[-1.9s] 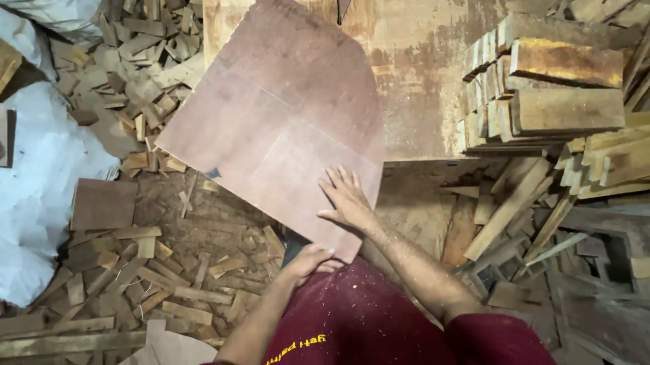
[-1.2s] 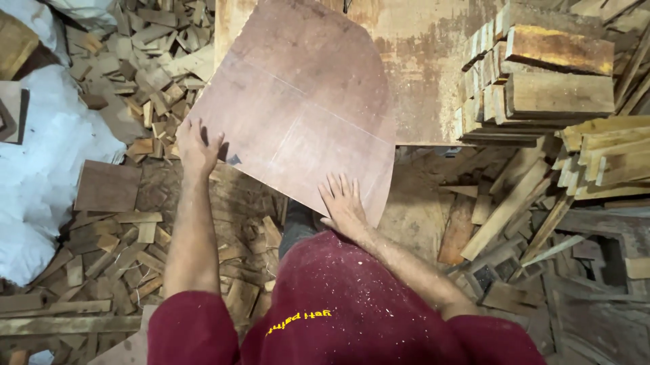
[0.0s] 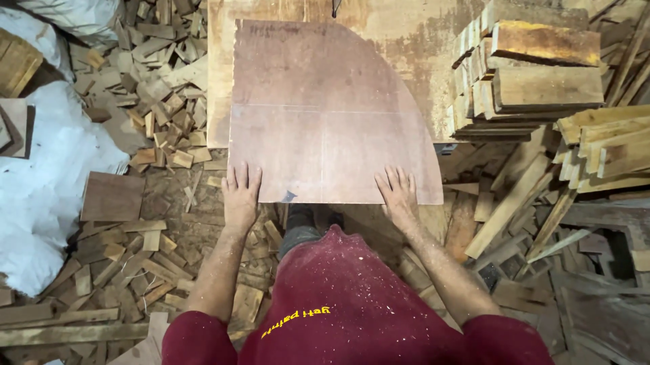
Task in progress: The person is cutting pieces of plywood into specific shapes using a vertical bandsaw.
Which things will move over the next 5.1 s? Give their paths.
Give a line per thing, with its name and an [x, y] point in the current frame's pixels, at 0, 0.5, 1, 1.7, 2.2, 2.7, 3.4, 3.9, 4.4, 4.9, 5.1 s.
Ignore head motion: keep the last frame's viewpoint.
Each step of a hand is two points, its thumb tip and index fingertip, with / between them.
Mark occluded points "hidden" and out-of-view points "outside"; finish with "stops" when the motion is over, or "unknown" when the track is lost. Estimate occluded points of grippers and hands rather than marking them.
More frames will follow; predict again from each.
reddish plywood panel with curved edge: [323, 120] [328, 139] [357, 160] [338, 119] [326, 108] [326, 109] [321, 109] [325, 101] [324, 81] [319, 59] [318, 55]
left hand: [254, 195]/[259, 168] [254, 218]/[261, 191] [247, 181]/[262, 157] [300, 220]/[280, 194] [279, 216]/[292, 192] [277, 218]/[289, 194] [276, 221]/[289, 198] [275, 216]/[289, 191] [275, 196]/[290, 172] [268, 169]/[283, 146] [267, 162]/[283, 140]
right hand: [385, 204]/[377, 174] [385, 236]/[391, 209] [421, 250]/[417, 248] [334, 230]/[328, 228] [347, 207]/[350, 182] [365, 193]/[359, 154] [364, 195]/[358, 156] [365, 191]/[360, 151] [365, 173]/[359, 132] [354, 152]/[353, 111] [352, 147]/[352, 105]

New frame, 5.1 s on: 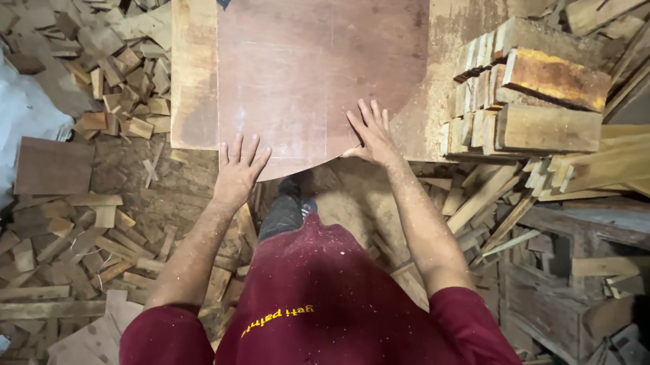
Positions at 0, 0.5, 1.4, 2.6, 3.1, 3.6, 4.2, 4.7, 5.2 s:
reddish plywood panel with curved edge: [315, 51] [313, 38] [309, 18] [310, 4] [313, 74] [301, 178] [295, 170] [291, 153] [292, 139]
left hand: [249, 171]/[269, 148] [271, 167]/[269, 127] [277, 126]/[270, 91] [277, 124]/[269, 88] [261, 210]/[268, 171] [233, 313]/[248, 291] [232, 292]/[244, 272] [225, 269]/[185, 237] [195, 222]/[194, 222]
right hand: [345, 158]/[349, 112] [346, 139]/[349, 93] [346, 107]/[349, 58] [346, 101]/[352, 52] [345, 179]/[351, 129] [329, 278]/[329, 245] [372, 42]/[395, 40] outside/[445, 4] outside

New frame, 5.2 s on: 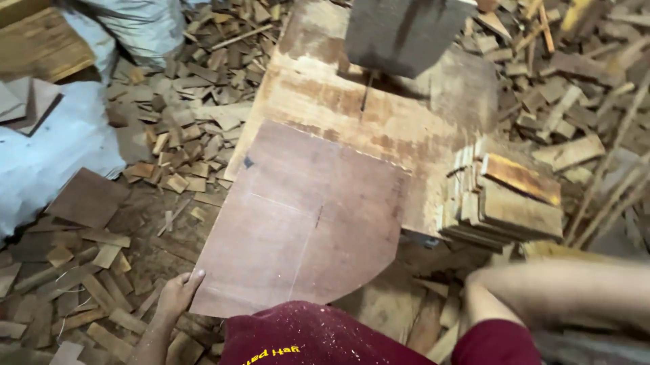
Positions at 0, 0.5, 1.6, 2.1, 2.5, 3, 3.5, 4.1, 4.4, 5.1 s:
reddish plywood panel with curved edge: [301, 218] [289, 248] [262, 208] [263, 205] [277, 192] [290, 167] [296, 161] stops
left hand: [201, 271]/[198, 274] [182, 323]/[191, 326] [283, 321]/[283, 314] [192, 254]/[160, 232] [193, 225]/[172, 208] [207, 196]/[189, 177] [212, 187]/[196, 168] [213, 183]/[195, 164] stops
right hand: [552, 109]/[547, 110] [360, 277]/[360, 268] [307, 327]/[312, 289] [324, 296]/[325, 266] [300, 281]/[309, 246] [304, 246]/[316, 218] [304, 242]/[318, 213] stops

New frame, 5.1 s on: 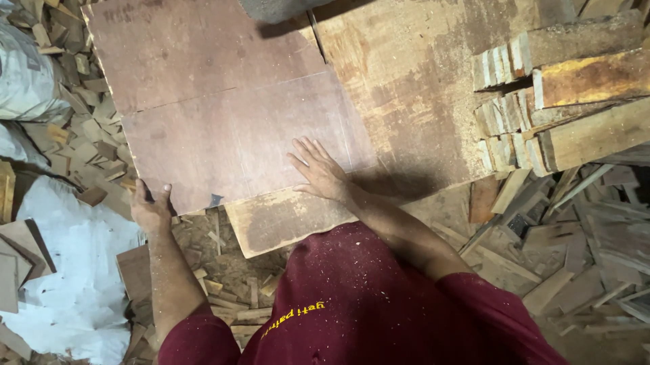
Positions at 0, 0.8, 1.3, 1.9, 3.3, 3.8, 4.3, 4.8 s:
reddish plywood panel with curved edge: [230, 101] [228, 103] [224, 107] [225, 105] [222, 106] [221, 100] [224, 98] [222, 90]
left hand: [170, 187]/[137, 180] [165, 188]/[132, 182] [166, 193]/[133, 186] [165, 195]/[133, 189] [166, 201]/[139, 192] [162, 198]/[129, 192] [161, 194]/[127, 190] [158, 191]/[124, 186]
right hand: [296, 192]/[290, 154] [294, 192]/[289, 155] [296, 194]/[290, 157] [296, 194]/[290, 156] [297, 190]/[288, 154] [295, 188]/[286, 148] [297, 186]/[287, 147] [294, 180]/[285, 140]

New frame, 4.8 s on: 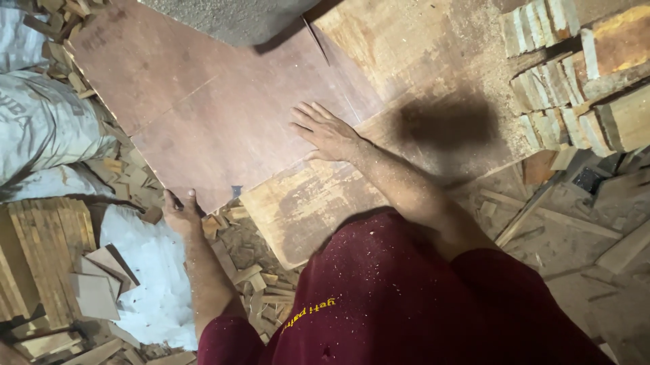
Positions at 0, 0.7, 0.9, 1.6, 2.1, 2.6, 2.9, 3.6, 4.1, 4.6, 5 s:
reddish plywood panel with curved edge: [229, 86] [217, 80] [216, 77] [213, 72] [211, 66] [201, 62] [204, 56] [229, 106] [263, 155] [350, 146] [377, 152]
left hand: [194, 191]/[166, 190] [189, 187]/[161, 185] [189, 187]/[161, 183] [185, 180]/[157, 177] [182, 170]/[154, 167] [179, 166]/[154, 160] [187, 170]/[160, 168] [215, 198]/[189, 196] [257, 253]/[236, 249] [418, 237]/[422, 233] [397, 253]/[382, 232]
right hand: [307, 161]/[292, 122] [306, 154]/[288, 113] [305, 151]/[287, 109] [302, 142]/[285, 100] [301, 132]/[282, 89] [294, 125]/[274, 83] [302, 129]/[285, 87] [326, 171]/[316, 131] [360, 191]/[351, 162] [423, 216]/[414, 188] [443, 236]/[428, 207]

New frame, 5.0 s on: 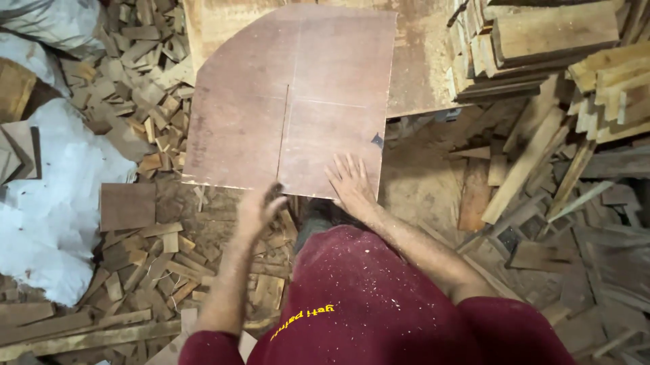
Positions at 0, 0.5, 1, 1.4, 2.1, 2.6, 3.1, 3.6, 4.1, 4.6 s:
reddish plywood panel with curved edge: [297, 103] [327, 101] [332, 94] [330, 90] [329, 85] [327, 81] [326, 76] [322, 67] [316, 55] [315, 47]
left hand: [286, 200]/[280, 181] [278, 195]/[287, 169] [284, 185]/[294, 160] [283, 181]/[293, 156] [283, 177]/[293, 151] [287, 178]/[292, 147] [280, 163]/[290, 139] [279, 155]/[289, 131] [277, 148]/[286, 119] [296, 151]/[288, 114]
right hand: [333, 202]/[326, 169] [380, 182]/[374, 156] [385, 172]/[369, 145] [384, 166]/[369, 139] [384, 161]/[368, 134] [383, 157]/[366, 129] [380, 153]/[364, 124] [378, 146]/[363, 115] [367, 142]/[361, 104] [362, 135]/[364, 97]

